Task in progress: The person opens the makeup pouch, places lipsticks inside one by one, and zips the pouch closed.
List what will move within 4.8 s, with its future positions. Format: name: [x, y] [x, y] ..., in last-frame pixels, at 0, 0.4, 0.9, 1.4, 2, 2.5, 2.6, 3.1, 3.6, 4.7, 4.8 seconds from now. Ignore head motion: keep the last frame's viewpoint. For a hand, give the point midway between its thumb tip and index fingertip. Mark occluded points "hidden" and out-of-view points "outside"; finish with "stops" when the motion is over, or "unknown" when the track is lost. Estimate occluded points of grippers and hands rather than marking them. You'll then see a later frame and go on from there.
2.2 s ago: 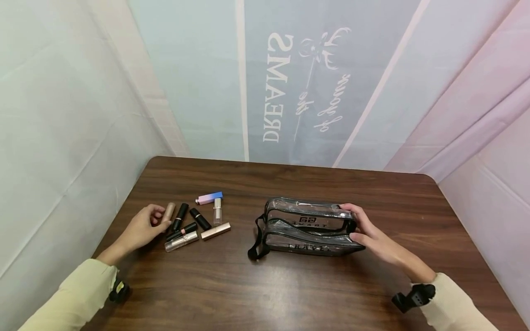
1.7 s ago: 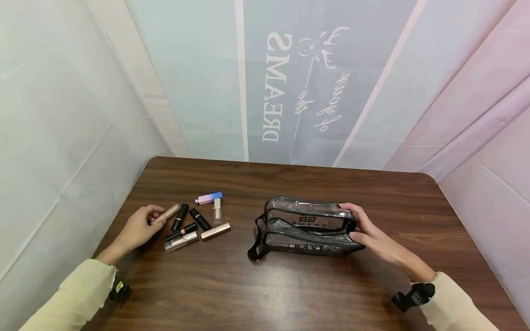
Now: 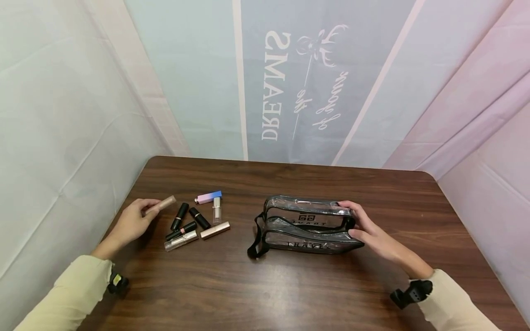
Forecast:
beige lipstick tube: [163, 204] [161, 199] [168, 198] [177, 195] [194, 195] [212, 193] [217, 193] [231, 192] [247, 196] [298, 207] [301, 208]
left hand: [159, 207] [156, 202] [164, 200] [174, 197] [192, 198] [209, 196] [214, 195] [230, 196] [247, 198] [298, 209] [301, 211]

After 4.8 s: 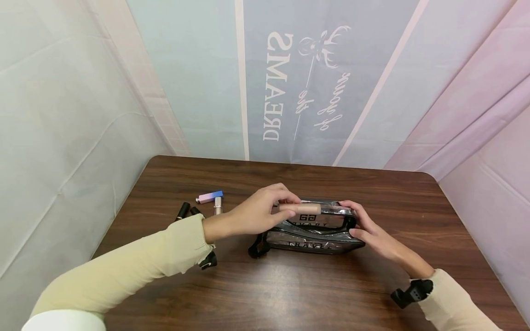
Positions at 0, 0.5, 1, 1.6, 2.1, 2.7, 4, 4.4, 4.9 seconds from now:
beige lipstick tube: [302, 209] [313, 214] [313, 218] [313, 219] hidden hidden hidden hidden hidden
left hand: [303, 211] [315, 217] [315, 220] [315, 221] [315, 222] [314, 221] [255, 207] [232, 198] [211, 201]

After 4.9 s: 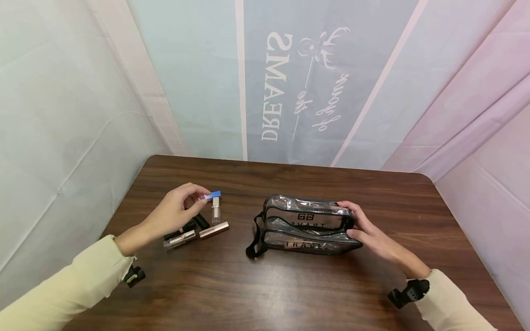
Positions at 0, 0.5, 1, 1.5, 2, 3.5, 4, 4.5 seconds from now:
black lipstick with gold band: [179, 215] [179, 215] [179, 215] [179, 214] [178, 212] [176, 203] stops
left hand: [210, 200] [186, 202] [178, 213] [179, 219] [173, 216] [174, 207] [173, 204] [176, 202]

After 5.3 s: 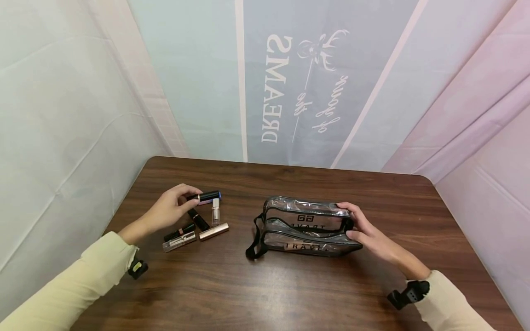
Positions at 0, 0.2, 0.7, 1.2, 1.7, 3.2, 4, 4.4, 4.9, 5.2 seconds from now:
black lipstick with gold band: [205, 196] [210, 195] [233, 195] [250, 194] [278, 199] [310, 210] hidden hidden hidden hidden
left hand: [202, 199] [208, 198] [231, 197] [249, 196] [276, 201] [310, 212] stops

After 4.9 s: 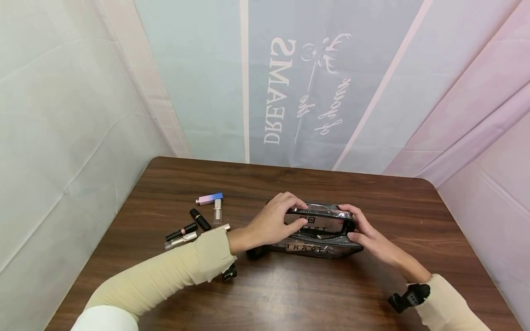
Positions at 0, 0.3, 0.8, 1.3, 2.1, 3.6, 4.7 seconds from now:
left hand: [311, 217] [311, 215] [300, 207] [262, 193] [207, 201] [177, 231] [175, 234]

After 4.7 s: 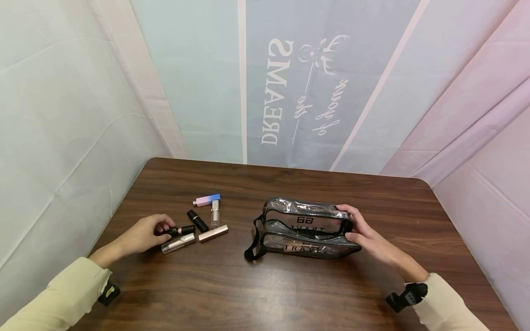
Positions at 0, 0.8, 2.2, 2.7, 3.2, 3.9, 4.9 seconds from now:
black lipstick with pink band: [179, 231] [182, 228] [179, 215] [184, 208] [195, 203] [215, 198] [268, 199]
left hand: [173, 235] [178, 232] [174, 218] [178, 211] [190, 206] [210, 201] [265, 201]

